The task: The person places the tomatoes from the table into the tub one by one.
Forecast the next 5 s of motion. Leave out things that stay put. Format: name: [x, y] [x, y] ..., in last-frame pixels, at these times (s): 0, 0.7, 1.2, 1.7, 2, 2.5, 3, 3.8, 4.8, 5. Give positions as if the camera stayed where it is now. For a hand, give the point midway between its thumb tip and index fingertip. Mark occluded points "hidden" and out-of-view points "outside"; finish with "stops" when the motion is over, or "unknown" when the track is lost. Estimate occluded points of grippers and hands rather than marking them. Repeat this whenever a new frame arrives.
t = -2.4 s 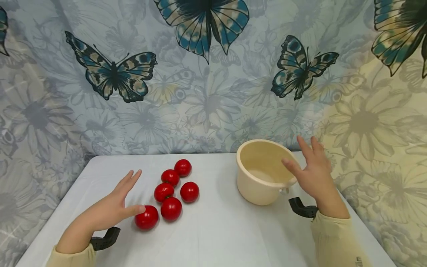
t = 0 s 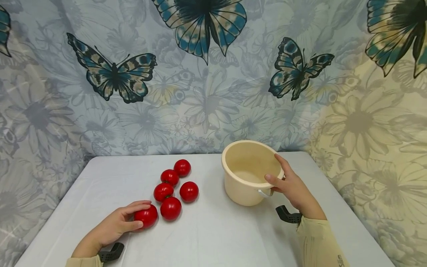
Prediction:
red tomato: [145, 216] [136, 205] [156, 181] [189, 161] [208, 159] [223, 160] [228, 159] [230, 159] [229, 179] [229, 179]
left hand: [153, 215] [142, 202] [163, 177] [195, 156] [215, 154] [231, 156] [237, 156] [239, 156] [236, 157] [235, 158]
right hand: [277, 165] [277, 165] [274, 166] [271, 168] stops

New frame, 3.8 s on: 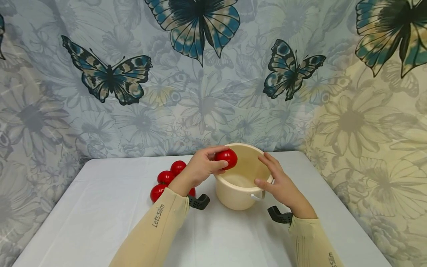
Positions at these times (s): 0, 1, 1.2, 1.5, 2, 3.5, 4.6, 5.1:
red tomato: [225, 159] [225, 179] stops
left hand: [234, 156] [232, 157] [230, 157] [227, 163] [202, 174] [159, 190] [167, 192] [163, 191]

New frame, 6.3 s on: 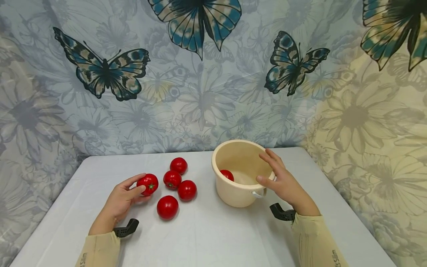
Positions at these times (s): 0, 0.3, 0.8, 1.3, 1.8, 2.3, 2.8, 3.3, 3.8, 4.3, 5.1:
red tomato: [147, 185] [146, 182] [148, 181] [148, 182] [159, 178] [181, 158] [203, 152] [220, 155] [230, 158] [230, 160] [241, 179]
left hand: [152, 181] [151, 178] [152, 177] [153, 176] [161, 170] [185, 153] [207, 146] [226, 148] [237, 152] [238, 153] [238, 156]

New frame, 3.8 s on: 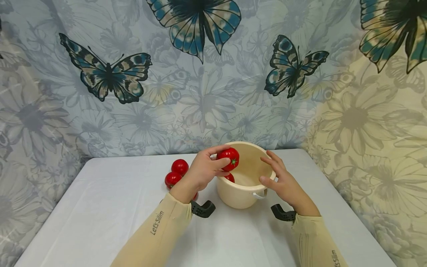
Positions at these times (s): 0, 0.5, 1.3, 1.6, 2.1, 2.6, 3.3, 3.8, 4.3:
red tomato: [228, 159] [228, 160] [236, 177] stops
left hand: [237, 153] [238, 155] [238, 157] [237, 157] [234, 158] [221, 163] [191, 174] [166, 184] [161, 195]

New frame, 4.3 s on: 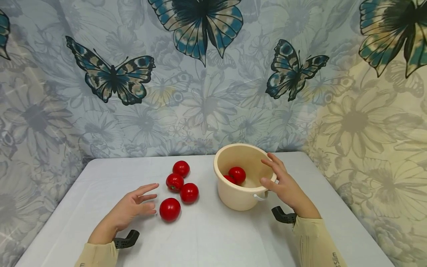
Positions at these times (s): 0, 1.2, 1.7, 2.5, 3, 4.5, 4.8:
left hand: [163, 196] [173, 204] [177, 207] [184, 210] [185, 213] [182, 205] [184, 201]

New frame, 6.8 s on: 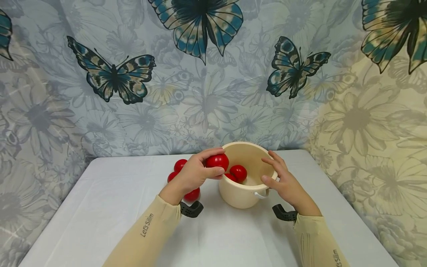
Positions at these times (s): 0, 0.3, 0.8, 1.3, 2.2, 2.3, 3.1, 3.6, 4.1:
red tomato: [217, 162] [225, 160] [228, 160] [227, 159] [251, 182] stops
left hand: [231, 161] [239, 159] [242, 158] [242, 157] [242, 159] [242, 159] [239, 161] [232, 175] [197, 171]

